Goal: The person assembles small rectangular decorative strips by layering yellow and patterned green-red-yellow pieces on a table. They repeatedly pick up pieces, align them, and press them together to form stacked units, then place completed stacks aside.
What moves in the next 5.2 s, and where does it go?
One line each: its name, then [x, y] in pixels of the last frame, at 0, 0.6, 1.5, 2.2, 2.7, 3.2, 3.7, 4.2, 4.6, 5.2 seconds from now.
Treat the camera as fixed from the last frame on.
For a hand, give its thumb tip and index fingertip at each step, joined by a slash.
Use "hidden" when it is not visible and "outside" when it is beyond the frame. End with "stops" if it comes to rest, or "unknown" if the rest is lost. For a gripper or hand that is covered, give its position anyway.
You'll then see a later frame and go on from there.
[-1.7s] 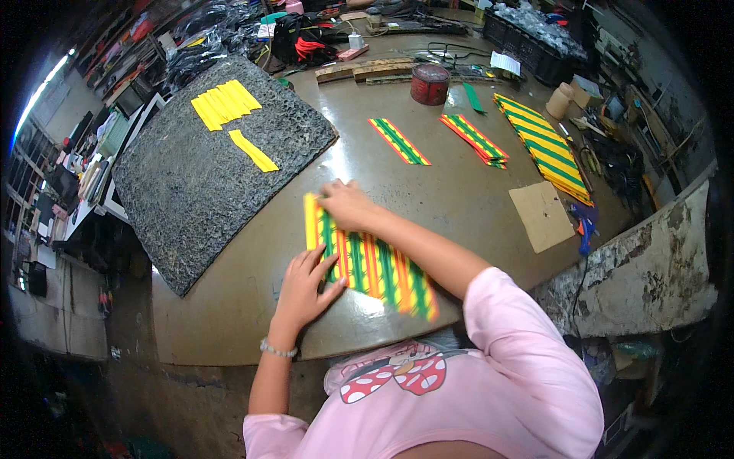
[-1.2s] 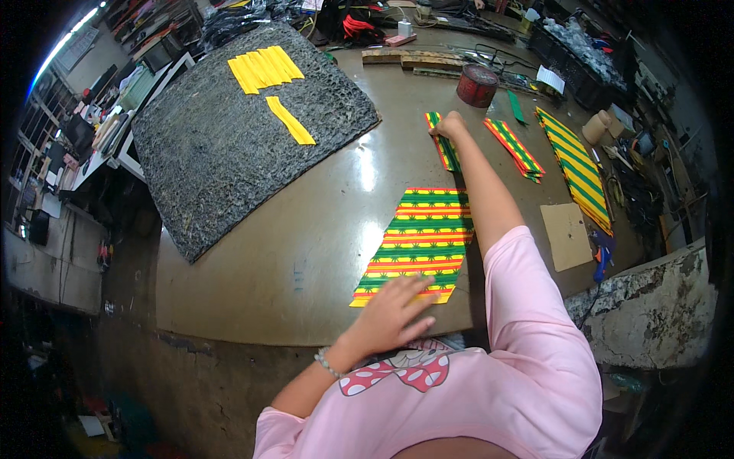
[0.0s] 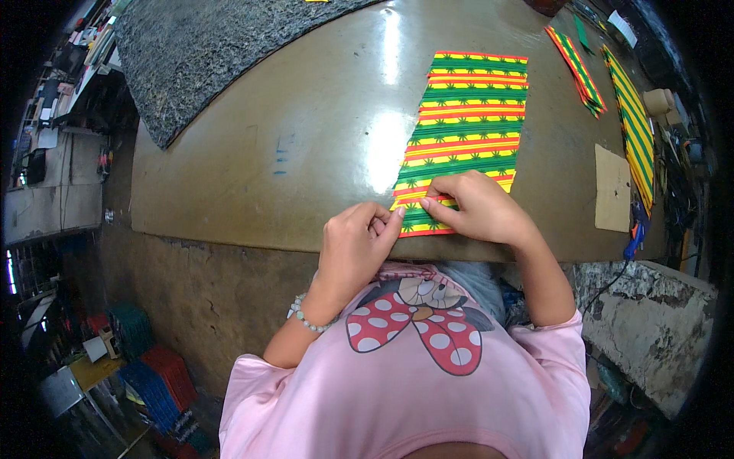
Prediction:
green-red-yellow striped panel: [468, 129] [468, 129] [468, 129] [468, 129] [468, 129] [468, 129] [468, 129] [468, 129] [466, 132] [378, 145]
green-red-yellow patterned strip: [430, 219] [426, 220] [438, 217] [438, 217] [450, 211] [451, 212] [443, 212] [438, 212] [439, 208] [313, 133]
left hand: [399, 215]/[384, 223] [396, 213]/[378, 227] [405, 234]/[412, 203] [408, 229]/[416, 203] [440, 233]/[440, 204] [439, 234]/[447, 202] [472, 230]/[478, 197] [468, 231]/[477, 199] [469, 232]/[477, 199] [456, 205]/[468, 178]
right hand: [425, 205]/[436, 202] [424, 205]/[434, 203] [452, 198]/[474, 199] [449, 196]/[470, 198] [476, 190]/[497, 194] [482, 189]/[499, 193] [499, 189]/[512, 196] [500, 189]/[512, 196] [500, 202]/[508, 184] [465, 171]/[455, 152]

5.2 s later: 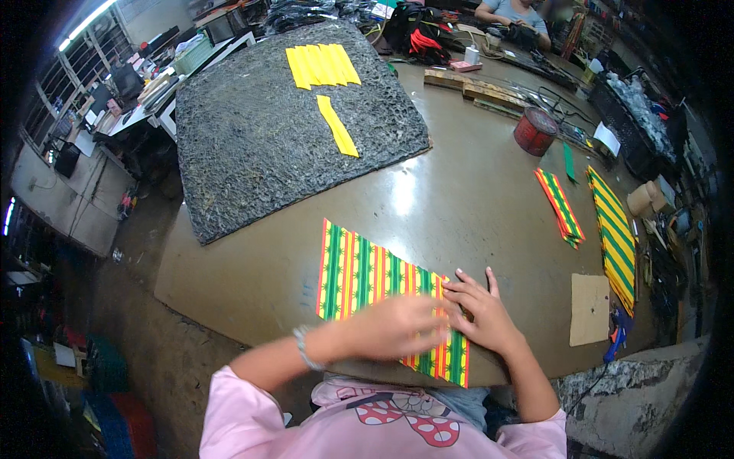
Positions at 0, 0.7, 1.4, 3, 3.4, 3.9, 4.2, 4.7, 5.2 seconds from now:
green-red-yellow striped panel: [384, 289] [381, 313] [381, 313] [397, 322] stops
yellow strip: [347, 64] [342, 71] [393, 121] [471, 227] stops
left hand: [439, 343]/[451, 322] [331, 52]/[327, 45] [390, 161]/[388, 149] [434, 287]/[447, 264] [437, 289]/[450, 265] [438, 292]/[453, 269] [436, 292]/[449, 270] [438, 292]/[447, 270] [441, 299]/[444, 280]
right hand: [452, 313]/[446, 297] [440, 324]/[441, 301] [442, 315]/[440, 291] [446, 300]/[442, 285] [446, 300]/[444, 291] [447, 297]/[445, 295] [444, 292]/[441, 290] [444, 291]/[443, 290] [445, 299]/[442, 294]

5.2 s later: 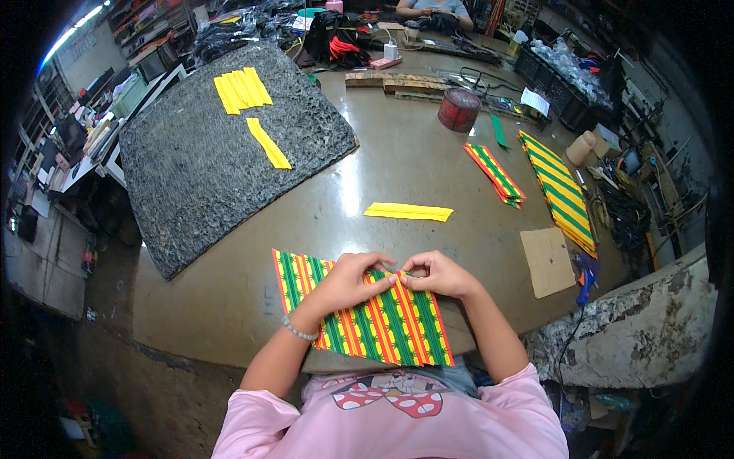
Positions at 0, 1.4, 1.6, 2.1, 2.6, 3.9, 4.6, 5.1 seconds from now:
green-red-yellow striped panel: [365, 316] [365, 319] [366, 319] [365, 318] [364, 317] [362, 309] [359, 303] [415, 310]
green-red-yellow patterned strip: [289, 288] [292, 292] [293, 292] [289, 293] [289, 293] [281, 295] [274, 297] [388, 367]
left hand: [394, 283]/[394, 265] [394, 297]/[388, 290] [395, 299]/[389, 292] [395, 292]/[386, 286] [395, 288]/[386, 282] [385, 274]/[375, 268] [373, 267]/[365, 254] [401, 302]/[394, 258]
right hand: [400, 283]/[396, 279] [399, 292]/[397, 289] [401, 296]/[397, 292] [397, 292]/[393, 290] [398, 297]/[398, 295] [400, 299]/[394, 290] [401, 278]/[394, 267] [446, 245]/[447, 243]

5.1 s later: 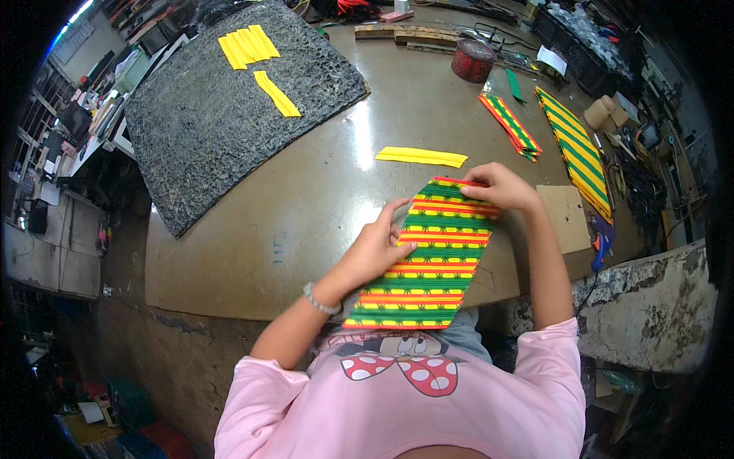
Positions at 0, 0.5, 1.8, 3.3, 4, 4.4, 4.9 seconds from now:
green-red-yellow striped panel: [427, 258] [429, 277] [408, 285] [410, 286] [413, 289] stops
yellow strip: [422, 156] [425, 157] [415, 230] [417, 230] [418, 231] [417, 231] [424, 230]
left hand: [413, 249]/[406, 204] [396, 159]/[398, 152] [378, 246]/[384, 239] [384, 248]/[384, 241] [382, 258]/[407, 243] [399, 271]/[412, 248] [411, 269]/[416, 246]
right hand: [460, 192]/[461, 191] [441, 217]/[444, 211] [410, 244]/[420, 244] [423, 240]/[437, 242] [423, 243]/[437, 241] [418, 242]/[433, 240] [430, 244]/[445, 238]

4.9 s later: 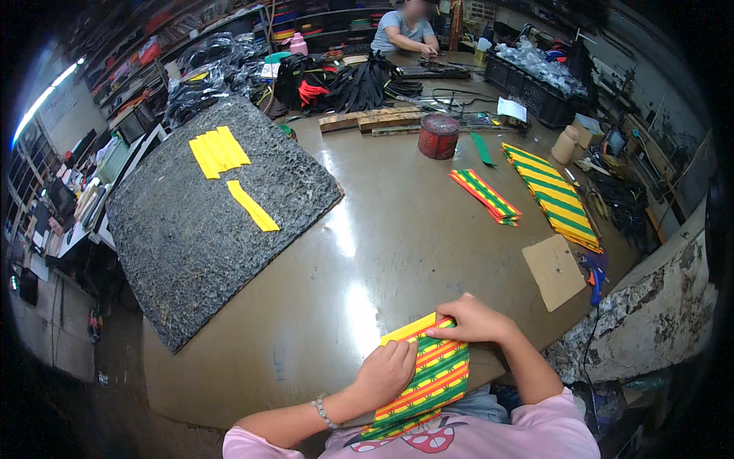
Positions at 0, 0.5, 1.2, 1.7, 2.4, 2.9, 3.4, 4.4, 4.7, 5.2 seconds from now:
yellow strip: [419, 326] [418, 326] [417, 327] [419, 327] [417, 329] [419, 327] [426, 323] [445, 319] [434, 328] [436, 332]
left hand: [412, 364]/[414, 342] [412, 363]/[417, 336] [411, 363]/[412, 340] [409, 369]/[411, 343] [406, 367]/[414, 341] [420, 360]/[421, 334] [421, 362]/[426, 333] [433, 347]/[440, 326] [439, 341]/[457, 318] [440, 344]/[459, 317]
right hand: [427, 337]/[440, 326] [435, 329]/[445, 327] [434, 334]/[440, 326] [436, 333]/[448, 325] [436, 332]/[447, 328] [432, 331]/[446, 325] [458, 319]/[468, 318] [457, 328]/[464, 323] stops

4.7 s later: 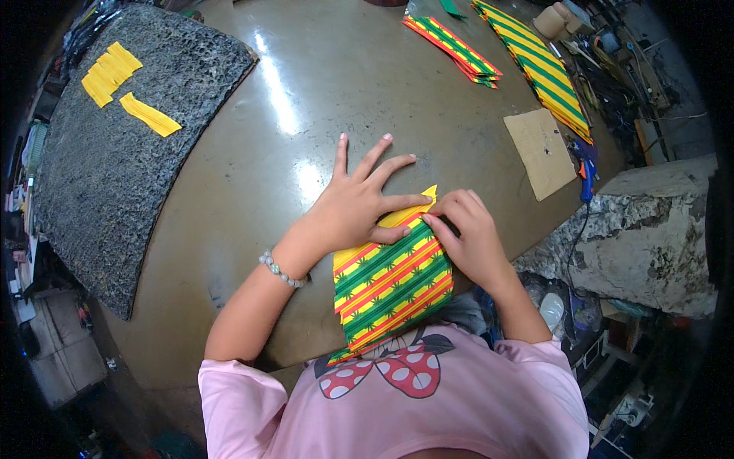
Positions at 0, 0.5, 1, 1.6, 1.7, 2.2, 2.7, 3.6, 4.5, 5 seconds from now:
green-red-yellow striped panel: [392, 281] [394, 278] [394, 275] [393, 276] [393, 277] [391, 279] [400, 272] [423, 254] [361, 163] [357, 169]
yellow strip: [396, 217] [399, 221] [398, 219] [397, 216] [396, 215] [404, 211] [420, 207] [402, 161] [271, 178] [279, 182]
left hand: [404, 232]/[426, 202] [406, 236]/[428, 201] [405, 238]/[428, 202] [403, 235]/[423, 197] [403, 233]/[423, 191] [411, 229]/[423, 179] [417, 219]/[426, 198] [414, 196]/[398, 171] [263, 156]/[259, 141] [270, 157]/[254, 139]
right hand: [430, 223]/[436, 213] [433, 216]/[440, 210] [443, 210]/[453, 202] [444, 235]/[436, 203] [447, 232]/[438, 201] [429, 237]/[416, 218] [466, 277]/[466, 261] [485, 272]/[494, 271] [364, 102]/[362, 96] [256, 132]/[253, 129]

